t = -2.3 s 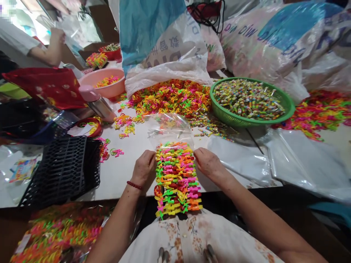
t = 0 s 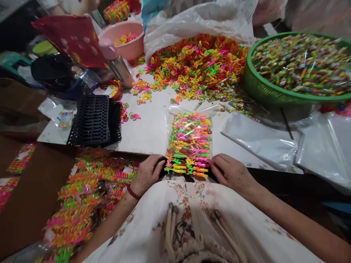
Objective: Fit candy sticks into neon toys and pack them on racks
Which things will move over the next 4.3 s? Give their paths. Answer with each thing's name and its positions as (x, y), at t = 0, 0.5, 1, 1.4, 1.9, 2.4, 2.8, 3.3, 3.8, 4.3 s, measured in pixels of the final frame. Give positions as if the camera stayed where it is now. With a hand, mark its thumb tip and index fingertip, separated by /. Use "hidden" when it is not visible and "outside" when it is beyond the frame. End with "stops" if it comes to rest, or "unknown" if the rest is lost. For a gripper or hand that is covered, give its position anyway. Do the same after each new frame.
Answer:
rack filled with neon candy toys: (189, 145) (189, 143) (186, 148) (183, 147) (182, 141) (179, 127) (177, 122) (177, 114) (180, 113) (177, 109)
clear plastic packing bag: (190, 134) (189, 133) (186, 140) (183, 139) (182, 135) (178, 122) (178, 119) (178, 114) (182, 112) (176, 107)
left hand: (163, 163)/(164, 160) (166, 152)/(167, 154) (163, 166)/(161, 170) (161, 173)/(164, 169) (182, 171)/(178, 149) (180, 150)/(177, 132) (186, 141)/(181, 123) (195, 134)/(189, 116) (192, 132)/(183, 112) (187, 129)/(178, 113)
right hand: (213, 166)/(211, 169) (211, 160)/(206, 158) (210, 169)/(204, 170) (208, 169)/(202, 167) (201, 154)/(197, 144) (190, 144)/(189, 136) (201, 136)/(199, 138) (202, 137)/(201, 142) (203, 131)/(202, 123) (191, 128)/(186, 128)

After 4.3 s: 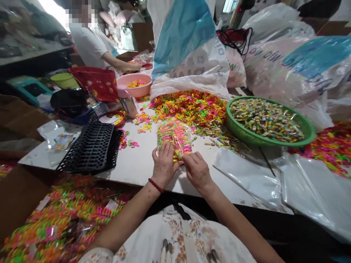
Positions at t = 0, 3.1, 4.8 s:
rack filled with neon candy toys: (174, 140) (169, 139) (165, 138)
clear plastic packing bag: (174, 140) (172, 150) (166, 140)
left hand: (182, 160)/(176, 146) (124, 110)/(123, 114) (175, 171)/(181, 164)
right hand: (187, 160)/(182, 160) (175, 176)/(171, 168) (166, 154)/(164, 141)

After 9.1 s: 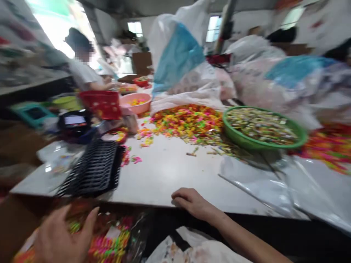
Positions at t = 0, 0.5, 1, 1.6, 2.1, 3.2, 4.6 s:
empty black plastic rack: (94, 167) hidden hidden (147, 173) stops
yellow toy bicycle: hidden hidden hidden hidden (157, 144) (187, 173) (190, 181)
handful of striped candy sticks: hidden hidden hidden hidden hidden (209, 177) (203, 185)
right hand: (177, 200)/(172, 201) (220, 156)/(219, 153) (214, 150)/(211, 150) (194, 156)/(190, 156) (211, 158)/(206, 154) (203, 179)/(201, 180) (200, 186)/(196, 182)

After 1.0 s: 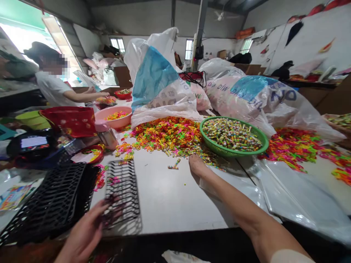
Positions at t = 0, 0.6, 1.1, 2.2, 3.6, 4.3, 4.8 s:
yellow toy bicycle: hidden hidden (135, 160) (165, 191) (168, 200) (168, 198) (170, 196)
handful of striped candy sticks: hidden hidden hidden (184, 194) (179, 203) stops
right hand: (192, 161)/(190, 161) (172, 170)/(168, 170) (190, 169)/(185, 166) (178, 197)/(177, 198) (176, 205)/(173, 201) (173, 205)/(171, 202) (170, 205)/(167, 202)

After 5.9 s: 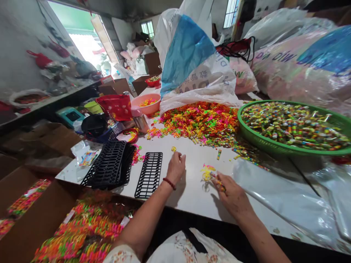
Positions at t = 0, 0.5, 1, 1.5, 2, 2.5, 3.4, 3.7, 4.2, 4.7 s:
yellow toy bicycle: (208, 174) (219, 164) stops
pink and yellow toy bicycle: hidden hidden hidden (181, 150) (187, 169) (196, 181) (198, 190) stops
handful of striped candy sticks: (219, 183) (206, 199) (205, 198) (208, 194) (218, 183) (209, 190) (211, 197) (207, 195) (209, 195) (212, 198)
left hand: (185, 156)/(184, 157) (151, 141)/(150, 137) (166, 137)/(165, 132) (183, 148)/(180, 147) (189, 170)/(186, 167) (196, 181)/(191, 173) (198, 177)/(195, 181) stops
right hand: (217, 184)/(213, 175) (204, 196)/(199, 198) (206, 197)/(200, 197) (205, 194)/(201, 188) (213, 184)/(212, 183) (204, 193)/(201, 191) stops

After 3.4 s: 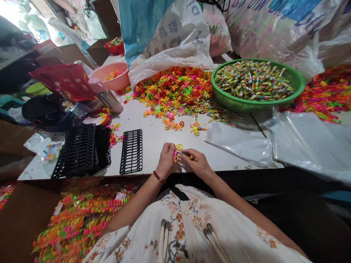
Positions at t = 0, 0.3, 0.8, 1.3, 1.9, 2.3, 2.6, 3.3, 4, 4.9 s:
pink and yellow toy bicycle: (177, 153) (177, 152) (178, 152) (179, 152) (178, 152) (179, 150) (181, 149) (181, 149) (183, 152) (196, 138)
handful of striped candy sticks: (188, 156) (185, 155) (186, 155) (189, 156) (187, 155) (186, 157) (187, 155) (192, 154) (190, 159) (195, 149)
left hand: (176, 142)/(174, 147) (175, 142)/(175, 147) (176, 142)/(175, 148) (176, 143)/(176, 148) (176, 142)/(175, 148) (176, 145)/(174, 150) (179, 141)/(177, 147) (178, 140)/(176, 144) (181, 144)/(179, 148) (161, 129)/(162, 131)
right hand: (180, 156)/(178, 154) (182, 154)/(179, 154) (182, 155)/(180, 153) (182, 154)/(178, 152) (182, 155)/(179, 154) (181, 157)/(178, 158) (182, 154)/(178, 153) (185, 153)/(182, 153) (184, 157)/(180, 160) (190, 151)/(190, 151)

